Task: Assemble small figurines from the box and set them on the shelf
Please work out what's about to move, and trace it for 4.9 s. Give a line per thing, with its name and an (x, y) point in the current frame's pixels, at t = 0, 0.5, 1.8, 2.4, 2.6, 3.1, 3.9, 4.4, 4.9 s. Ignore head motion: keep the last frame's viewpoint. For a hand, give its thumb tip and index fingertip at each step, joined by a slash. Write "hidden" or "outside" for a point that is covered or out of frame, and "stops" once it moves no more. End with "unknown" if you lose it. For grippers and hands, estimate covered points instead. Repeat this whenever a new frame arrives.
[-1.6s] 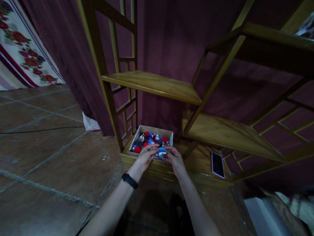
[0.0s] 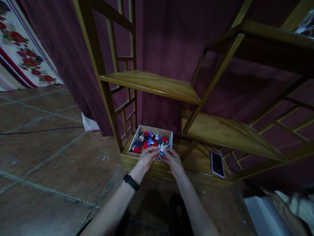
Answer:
right hand: (165, 151)/(165, 150) (165, 150)/(164, 150) (165, 151)/(165, 150) (164, 151)/(164, 147) (164, 151)/(164, 148) (165, 151)/(165, 146) (166, 150)/(167, 144) (166, 152)/(167, 147) (166, 150)/(167, 143)

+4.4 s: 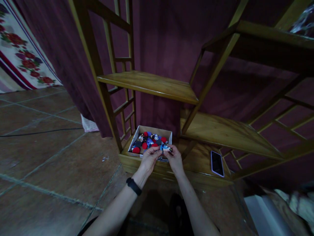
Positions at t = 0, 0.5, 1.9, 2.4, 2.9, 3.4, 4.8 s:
small blue figurine: (167, 149) (164, 147) (163, 150) (161, 147) (161, 147) (160, 147) (158, 148)
left hand: (163, 152)/(160, 148) (161, 152)/(159, 145) (160, 152)/(159, 149) (159, 150)/(158, 148) (158, 149)/(157, 147) (157, 150)/(156, 148) (155, 149)/(153, 147)

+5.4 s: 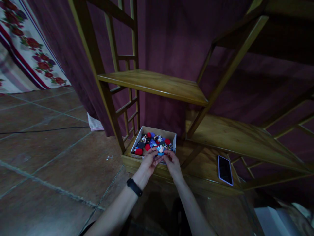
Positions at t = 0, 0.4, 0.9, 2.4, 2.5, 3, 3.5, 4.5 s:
small blue figurine: (161, 151) (161, 150) (160, 149) (167, 152) stops
left hand: (159, 152)/(157, 149) (160, 151)/(157, 146) (158, 150)/(156, 148) (164, 154)/(161, 153) (164, 155)/(162, 153) (164, 154)/(162, 152) (165, 155)/(163, 152) (164, 157)/(162, 150)

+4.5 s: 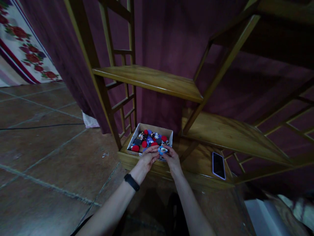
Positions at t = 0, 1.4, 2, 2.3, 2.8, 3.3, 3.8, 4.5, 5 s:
small blue figurine: (163, 151) (177, 171) (174, 172) (171, 170) (171, 168) (170, 166) (171, 167) (169, 167) (170, 170)
left hand: (160, 153)/(159, 147) (174, 183)/(175, 166) (167, 179)/(174, 168) (169, 177)/(172, 166) (172, 173)/(171, 167) (168, 169)/(166, 166) stops
right hand: (162, 153)/(163, 146) (177, 174)/(176, 170) (171, 177)/(174, 170) (173, 175)/(174, 168) (176, 171)/(174, 167) stops

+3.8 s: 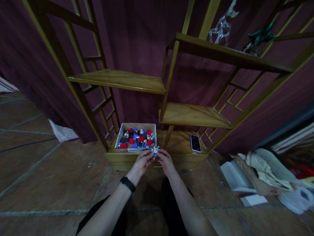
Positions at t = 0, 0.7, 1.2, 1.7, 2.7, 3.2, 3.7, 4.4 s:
left hand: (154, 154)/(153, 151) (153, 153)/(152, 152) (154, 154)/(153, 152) (155, 153)/(153, 153) (153, 160)/(156, 152) (150, 160)/(157, 152) (154, 158)/(155, 151) (150, 154)/(150, 153)

